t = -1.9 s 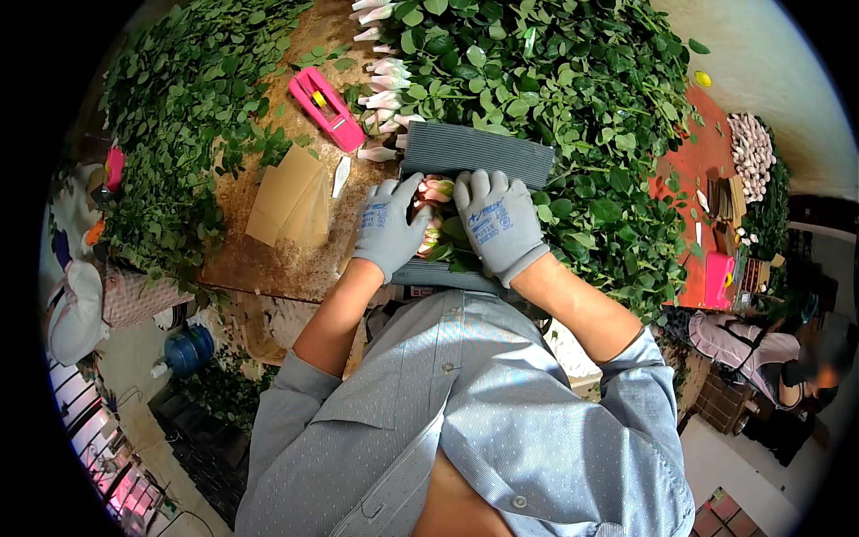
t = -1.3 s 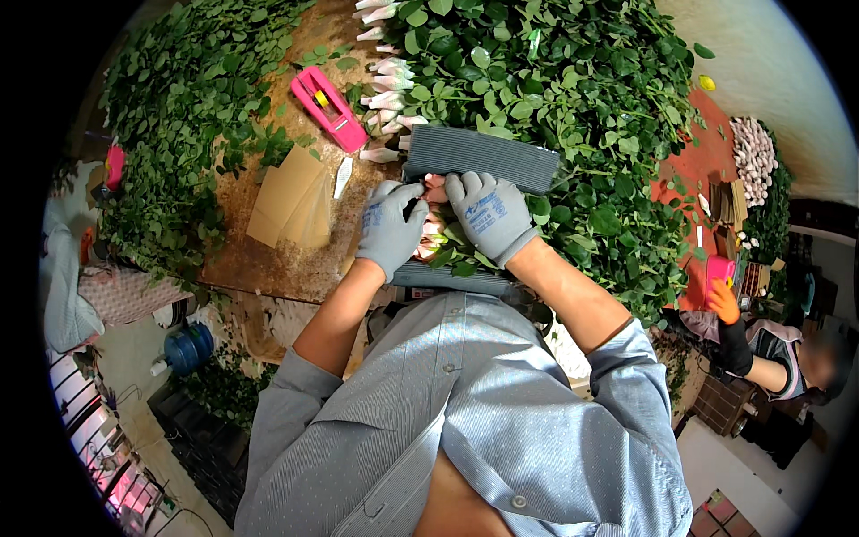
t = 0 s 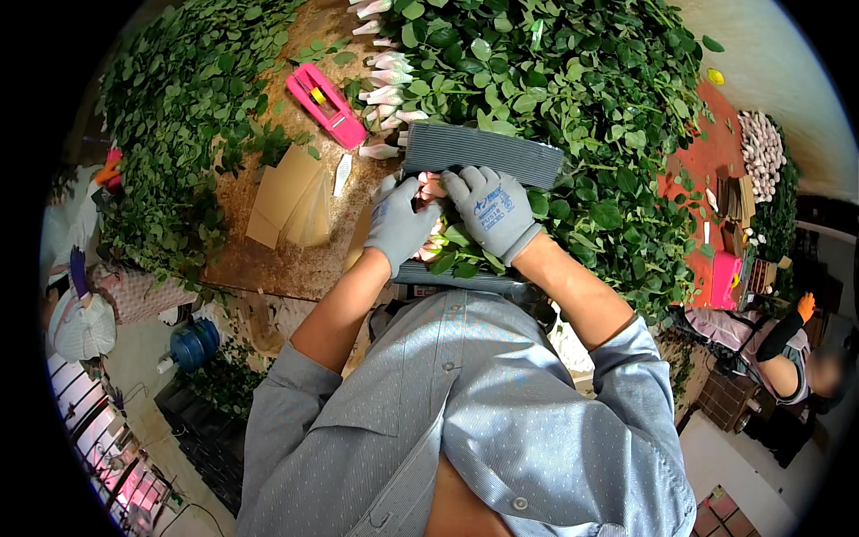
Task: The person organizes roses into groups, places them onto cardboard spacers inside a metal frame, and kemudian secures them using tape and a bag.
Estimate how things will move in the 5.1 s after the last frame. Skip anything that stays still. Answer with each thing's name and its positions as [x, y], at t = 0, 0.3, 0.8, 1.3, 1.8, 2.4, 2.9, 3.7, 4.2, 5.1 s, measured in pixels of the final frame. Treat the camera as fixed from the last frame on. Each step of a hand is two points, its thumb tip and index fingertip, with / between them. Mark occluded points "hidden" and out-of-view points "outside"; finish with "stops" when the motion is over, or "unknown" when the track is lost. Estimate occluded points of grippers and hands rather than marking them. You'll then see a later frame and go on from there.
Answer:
bunch of pink roses: [442, 223] [442, 222] [443, 219] [443, 211] [441, 216] [433, 216] [463, 222] [434, 222] [438, 203] [445, 192]
left hand: [433, 207]/[426, 191] [433, 208]/[431, 191] [431, 211]/[429, 195] [430, 209]/[426, 204] [433, 213]/[432, 201] [401, 199]/[397, 183] [448, 233]/[449, 198] [376, 229]/[376, 212] [453, 276]/[455, 241] [476, 276]/[460, 223]
right hand: [459, 200]/[450, 176] [461, 201]/[449, 174] [453, 199]/[445, 179] [451, 194]/[451, 179] [430, 195]/[447, 177] [447, 202]/[446, 178] [563, 206]/[578, 193] [515, 238]/[524, 211] [483, 211]/[474, 190] [478, 201]/[479, 192]

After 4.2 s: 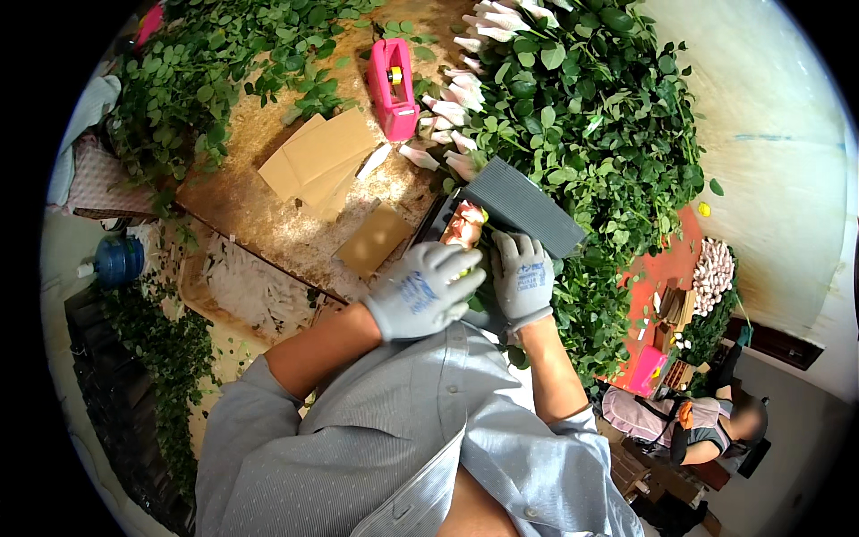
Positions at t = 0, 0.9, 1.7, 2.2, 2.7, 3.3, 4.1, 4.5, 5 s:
bunch of pink roses: [467, 231] [466, 222] [461, 239] [457, 240] [456, 240] [453, 242] [451, 243] [453, 244] [478, 248]
left hand: [462, 301]/[475, 270] [471, 307]/[471, 255] [436, 305]/[449, 283] [433, 296]/[445, 287] [433, 296]/[445, 287] [432, 239]/[434, 227] [434, 228]/[433, 227] [401, 220]/[405, 205] [455, 287]/[475, 249]
right hand: [499, 253]/[500, 232] [491, 242]/[495, 234] [469, 272]/[473, 258] [458, 272]/[465, 259] [456, 270]/[460, 256] [469, 265]/[468, 250] [466, 264]/[466, 254] [468, 269]/[470, 251] [490, 279]/[503, 258]

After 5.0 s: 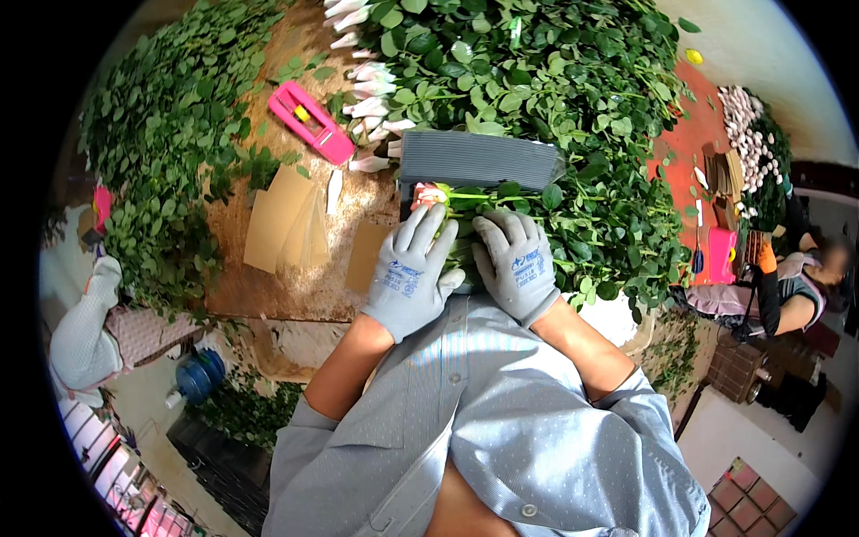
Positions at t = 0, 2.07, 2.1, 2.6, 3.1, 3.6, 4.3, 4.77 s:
brown cardboard spacer: [366, 256] [431, 234] [436, 233] [440, 224] [440, 214] [437, 215] [444, 220] [444, 194]
gray corrugated wrapping sheet: [479, 160] [479, 160] [479, 160] [479, 160] [479, 160] [479, 160] [485, 170] [459, 221]
left hand: [450, 270]/[449, 225] [406, 248]/[403, 217] [406, 248]/[402, 218] [425, 260]/[424, 215] [423, 263]/[431, 218] [428, 260]/[432, 218] [422, 246]/[435, 212] [398, 238]/[404, 213]
right hand: [482, 246]/[481, 219] [453, 236]/[459, 233] [458, 233]/[463, 233] [457, 215]/[470, 212] [448, 250]/[455, 223] [442, 245]/[447, 212] [468, 289]/[466, 273] [463, 217]/[468, 210]

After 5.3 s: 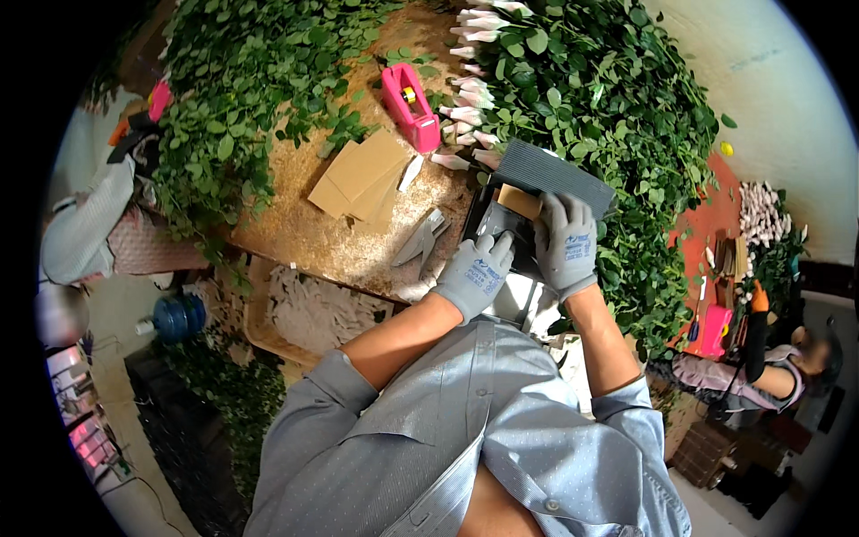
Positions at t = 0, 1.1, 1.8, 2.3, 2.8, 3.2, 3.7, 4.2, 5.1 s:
silver stapler: [423, 242] [423, 242] [423, 242] [423, 242] [419, 244] [428, 233] [400, 292] [436, 214] [469, 232]
left hand: [493, 270]/[504, 251] [489, 263]/[502, 250] [418, 363]/[415, 355] [431, 359]/[426, 350] [421, 282]/[416, 264] [431, 262]/[418, 220] [417, 313]/[426, 292] [419, 233]/[421, 221] [446, 254]/[446, 232]
right hand: [542, 217]/[552, 190] [531, 240]/[531, 239] [497, 225]/[509, 218] [499, 226]/[511, 221] [494, 223]/[507, 222] [492, 224]/[504, 221] [488, 223]/[499, 222] [491, 223]/[500, 223] [512, 234]/[518, 231]

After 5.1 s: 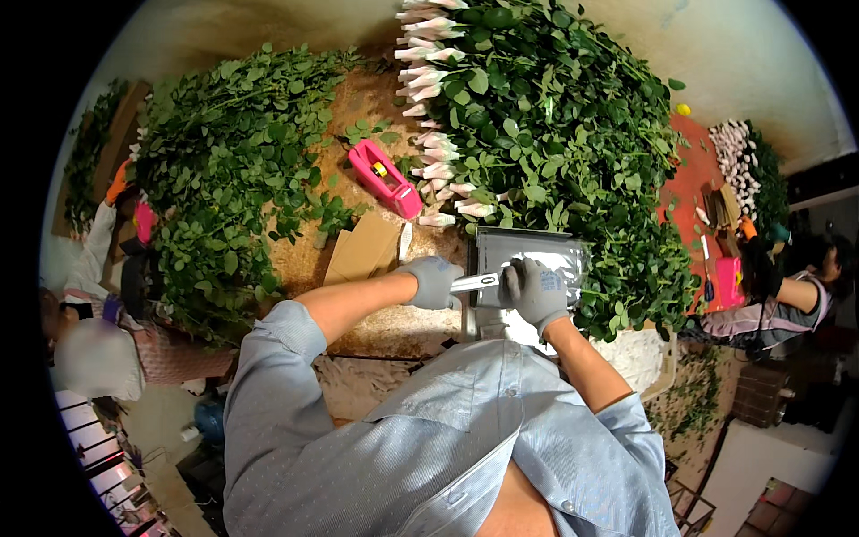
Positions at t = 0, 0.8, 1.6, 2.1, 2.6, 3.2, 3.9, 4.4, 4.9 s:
gray corrugated wrapping sheet: [528, 268] [538, 269] [532, 272] [535, 270] [535, 262] [526, 269] [504, 259] [524, 258] [502, 256]
silver stapler: [472, 282] [457, 227] [468, 243] [471, 239] [459, 308] [460, 318] [435, 307] [481, 236] [563, 250]
left hand: [457, 307]/[452, 286] [442, 221]/[444, 215] [451, 232]/[451, 229] [453, 232]/[452, 230] [447, 293]/[446, 291] [445, 315]/[446, 305] [428, 312]/[421, 295] [493, 229]/[498, 228] [501, 309]/[520, 265]
right hand: [510, 271]/[515, 265] [519, 271]/[528, 272] [514, 272]/[524, 279] [516, 272]/[526, 277] [517, 269]/[526, 271] [510, 271]/[517, 270] [500, 263]/[511, 254] [489, 287]/[519, 231] [554, 284]/[549, 260]

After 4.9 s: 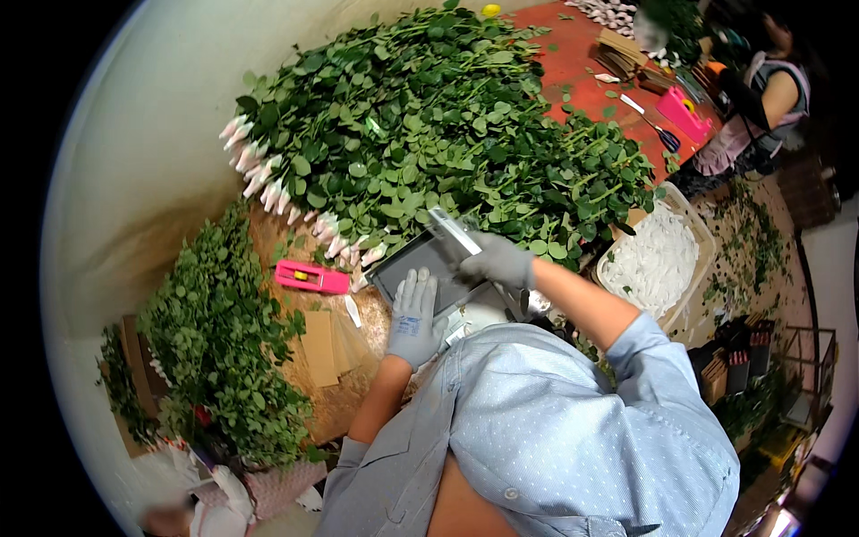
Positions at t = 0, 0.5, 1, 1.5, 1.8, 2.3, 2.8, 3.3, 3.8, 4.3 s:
silver stapler: [456, 234] [504, 249] [493, 255] [500, 251] [495, 226] [386, 352] [390, 360] [395, 369] stops
right hand: [463, 271]/[453, 250] [538, 258]/[527, 243] [527, 259]/[520, 247] [530, 264]/[529, 248] [519, 250]/[517, 222] [473, 264]/[456, 247] [413, 255]/[403, 242] [329, 254]/[328, 250] [328, 260]/[344, 252] [353, 267]/[365, 266]

